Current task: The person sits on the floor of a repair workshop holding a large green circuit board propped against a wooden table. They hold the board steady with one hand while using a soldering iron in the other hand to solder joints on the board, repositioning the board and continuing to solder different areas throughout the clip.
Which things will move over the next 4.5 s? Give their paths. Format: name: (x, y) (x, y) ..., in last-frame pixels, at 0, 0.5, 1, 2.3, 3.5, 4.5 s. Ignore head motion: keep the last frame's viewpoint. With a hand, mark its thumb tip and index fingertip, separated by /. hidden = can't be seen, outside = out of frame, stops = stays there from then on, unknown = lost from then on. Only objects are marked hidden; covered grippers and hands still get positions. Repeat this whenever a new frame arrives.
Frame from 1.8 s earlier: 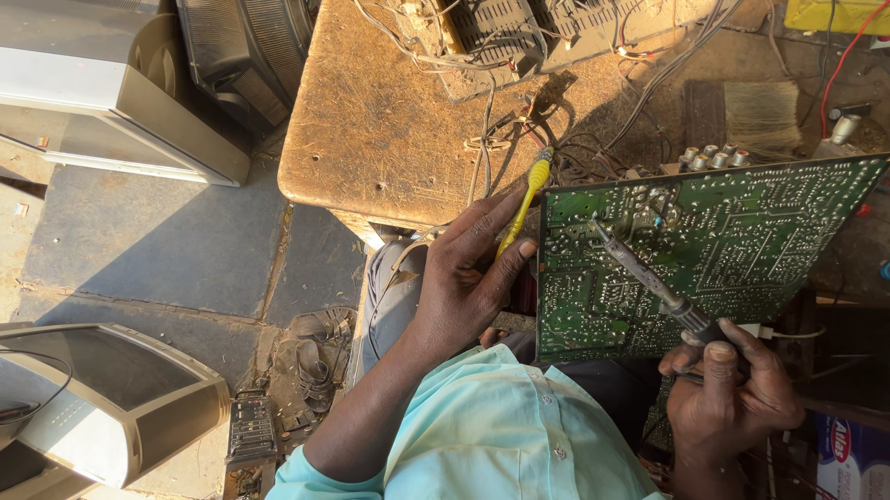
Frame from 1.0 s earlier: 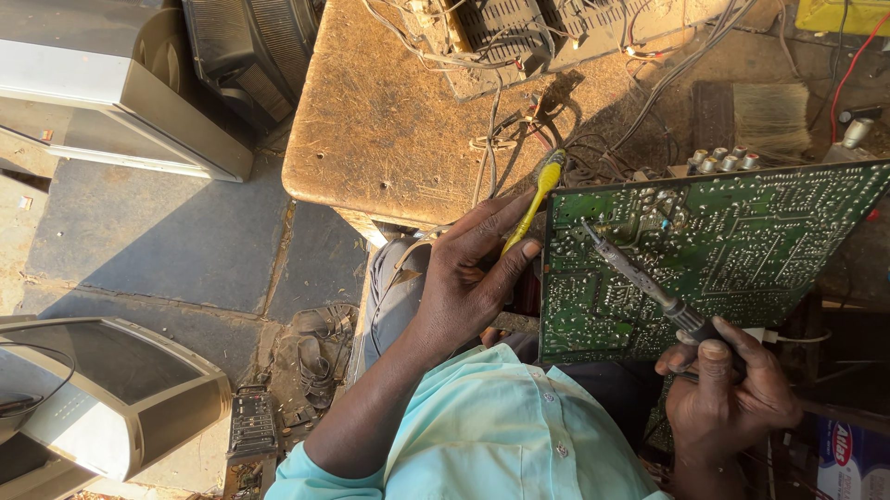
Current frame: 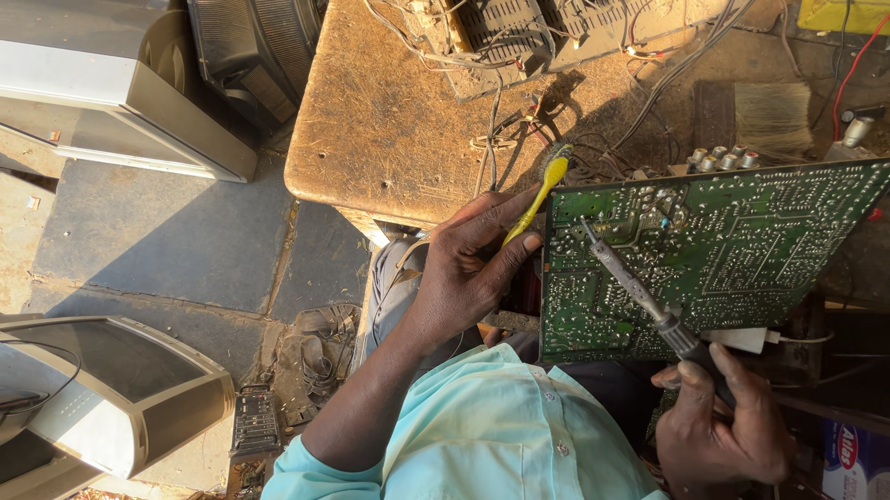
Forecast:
soldering iron with black handle: (658, 314) (656, 315) (658, 306) (654, 299) (766, 309) (665, 294)
yellow toothbrush: (533, 210) (532, 210) (531, 209) (530, 212) (541, 214) (511, 214)
left hand: (539, 242)/(542, 190) (540, 241)/(542, 190) (538, 241)/(543, 189) (537, 243)/(537, 189) (522, 287)/(536, 216) (515, 246)/(514, 188)
right hand: (698, 355)/(712, 342) (691, 351)/(703, 343) (693, 342)/(695, 333) (686, 335)/(689, 320) (803, 372)/(771, 349) (714, 331)/(704, 321)

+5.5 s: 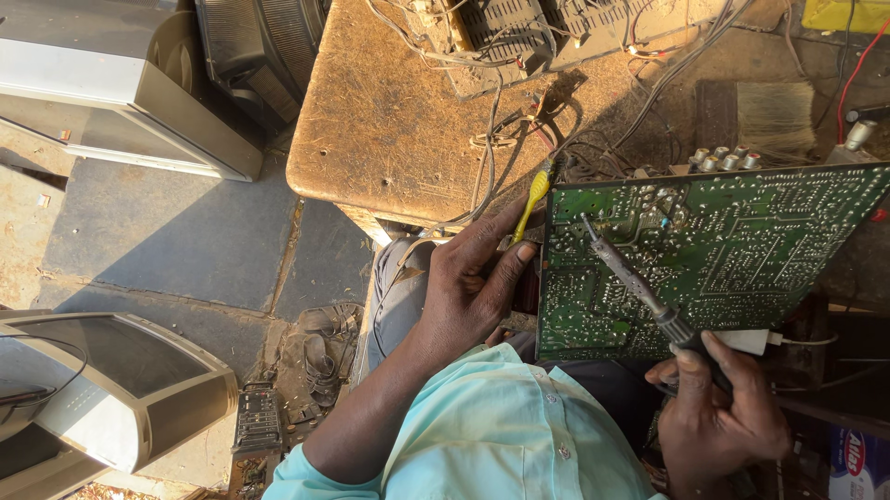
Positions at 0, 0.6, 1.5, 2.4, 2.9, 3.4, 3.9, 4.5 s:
soldering iron with black handle: (659, 310) (657, 300) (646, 298) (693, 305) (676, 302) (672, 304) (670, 314) (668, 304)
yellow toothbrush: (526, 218) (524, 226) (559, 220) (519, 224) (525, 217) (531, 219) (533, 218) (540, 233)
left hand: (530, 250)/(531, 195) (528, 255)/(525, 199) (528, 286)/(552, 217) (513, 255)/(522, 206) (537, 253)/(534, 196) (542, 252)/(542, 196) (543, 254)/(546, 206) (543, 272)/(532, 210)
right hand: (690, 347)/(695, 338) (691, 334)/(698, 323) (682, 333)/(677, 324) (738, 346)/(725, 335) (721, 341)/(712, 331) (717, 342)/(708, 332) (709, 357)/(726, 341) (709, 339)/(708, 330)

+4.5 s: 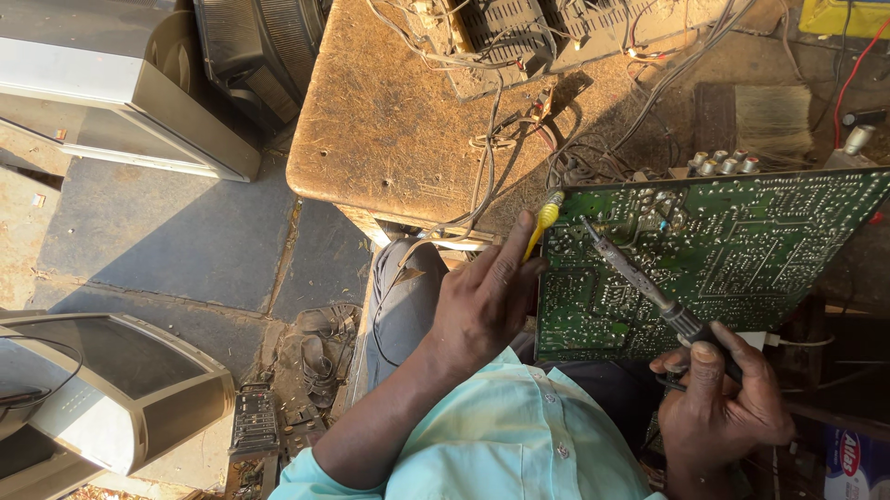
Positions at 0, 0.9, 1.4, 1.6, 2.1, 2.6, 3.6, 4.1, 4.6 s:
soldering iron with black handle: (663, 304) (759, 318) (708, 308) (692, 309) (671, 306) (669, 305) (671, 302) (666, 308) (657, 299)
yellow toothbrush: (537, 235) (573, 224) (565, 221) (574, 276) (517, 219) (527, 221) (528, 221) (527, 221) (549, 219)
left hand: (540, 273)/(529, 212) (530, 292)/(558, 215) (531, 291)/(548, 209) (547, 323)/(571, 272) (531, 253)/(521, 194) (538, 254)/(532, 197) (540, 258)/(531, 197) (540, 256)/(531, 196) (539, 270)/(541, 217)
right hand: (704, 338)/(703, 329) (810, 385)/(785, 358) (754, 355)/(741, 343) (733, 351)/(724, 342) (718, 344)/(709, 336) (712, 345)/(706, 335) (722, 343)/(730, 323) (706, 344)/(707, 332) (697, 331)/(696, 320)

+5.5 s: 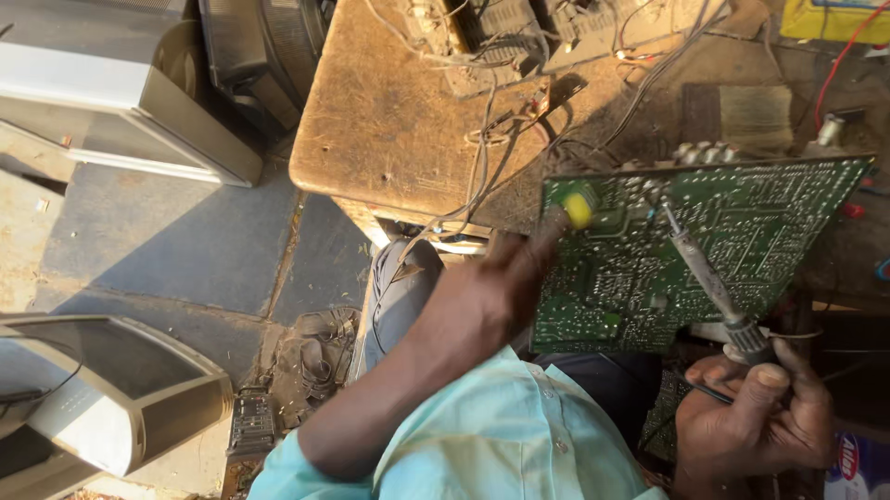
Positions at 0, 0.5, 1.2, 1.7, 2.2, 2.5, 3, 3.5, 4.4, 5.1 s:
soldering iron with black handle: (730, 311) (675, 300) (669, 301) (666, 301) (665, 299) (665, 296) (669, 288) (664, 287) (664, 295) (666, 282)
yellow toothbrush: (573, 214) (512, 221) (526, 223) stops
left hand: (525, 289)/(558, 216) (519, 254)/(517, 205) (537, 254)/(534, 204) (539, 257)/(538, 207) (543, 258)/(544, 210) (544, 255)/(549, 215) (543, 252)/(547, 212) (541, 251)/(543, 207) (542, 255)/(546, 210) (534, 255)/(540, 216)
right hand: (774, 360)/(757, 343) (721, 336)/(709, 324) (712, 336)/(703, 325) (710, 336)/(701, 325) (701, 331)/(698, 320) (696, 323)/(698, 315) (704, 312)/(707, 304) (698, 314)/(698, 304) (699, 323)/(693, 315) (703, 307)/(707, 296)

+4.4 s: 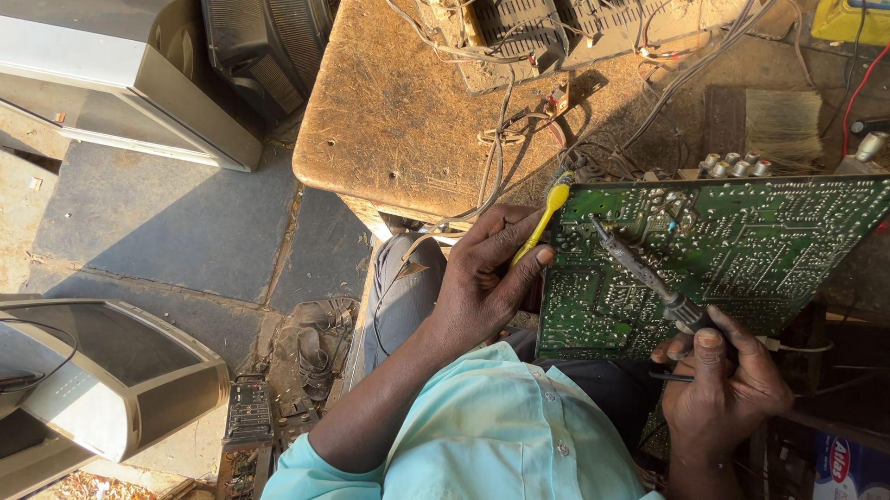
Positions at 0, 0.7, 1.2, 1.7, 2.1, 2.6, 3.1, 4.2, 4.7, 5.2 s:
soldering iron with black handle: (670, 297) (673, 284) (661, 286) (654, 284) (648, 284) (752, 302) (697, 299) (697, 316) (707, 313) (880, 388)
yellow toothbrush: (541, 225) (538, 225) (538, 221) (539, 223) (555, 213) (561, 212) (542, 239) (544, 212) (559, 212) (533, 222)
large green circuit board: (697, 264) (693, 263) (689, 259) (684, 259) (681, 256) (681, 256) (693, 257) (703, 265) (712, 263) (689, 275)
left hand: (550, 256)/(555, 209) (541, 254)/(549, 215) (536, 257)/(533, 208) (530, 273)/(528, 214) (525, 281)/(544, 219) (522, 288)/(551, 209) (530, 285)/(535, 220) (560, 251)/(552, 190) (572, 249)/(570, 190) (545, 260)/(547, 209)
right hand: (706, 327)/(699, 319) (710, 311)/(715, 300) (692, 314)/(697, 302) (684, 312)/(692, 295) (677, 311)/(685, 294) (793, 354)/(778, 333) (744, 339)/(733, 327) (704, 371)/(717, 333) (735, 372)/(764, 359) outside

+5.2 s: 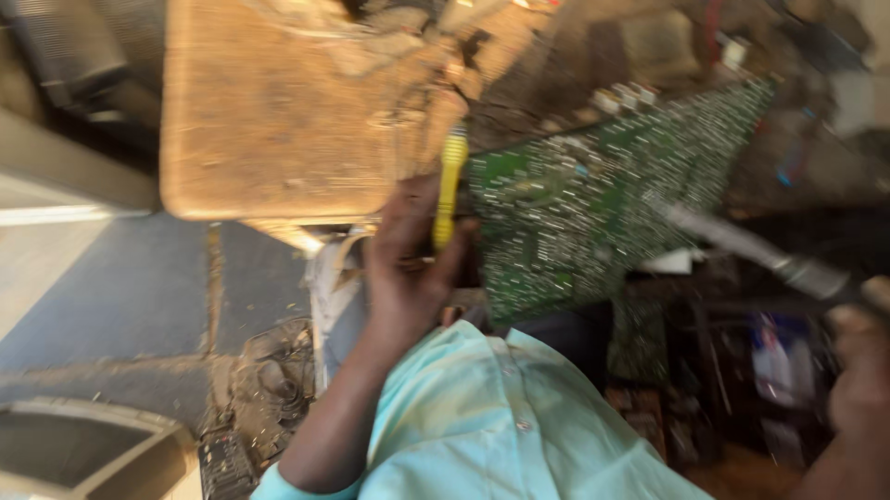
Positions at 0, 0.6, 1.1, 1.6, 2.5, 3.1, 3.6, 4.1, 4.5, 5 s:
soldering iron with black handle: (779, 262) (862, 280) (665, 231) (657, 218) (637, 222) (624, 228) (618, 224) (613, 222) (601, 221) (588, 221)
yellow toothbrush: (448, 192) (431, 185) (461, 171) (468, 176) (468, 174) (471, 170) (473, 169) (469, 170) (472, 184) (481, 184)
large green circuit board: (605, 206) (583, 199) (610, 193) (616, 194) (619, 195) (622, 193) (620, 192) (617, 192) (608, 194) (598, 194)
left hand: (470, 226)/(457, 175) (454, 222)/(448, 180) (481, 209)/(467, 153) (488, 207)/(474, 149) (484, 205)/(474, 153) (483, 199)/(478, 154) (483, 199)/(478, 151) (478, 214)/(457, 157) (477, 242)/(458, 180) (465, 258)/(470, 189)
right hand: (830, 312)/(845, 302) (799, 335)/(813, 324) (726, 276)/(741, 258) (715, 250)/(737, 229) (686, 241)/(687, 225) (668, 249)/(661, 242) (655, 247)/(649, 236) (655, 239)/(648, 232) (639, 239)/(635, 230) (624, 238)/(620, 231)

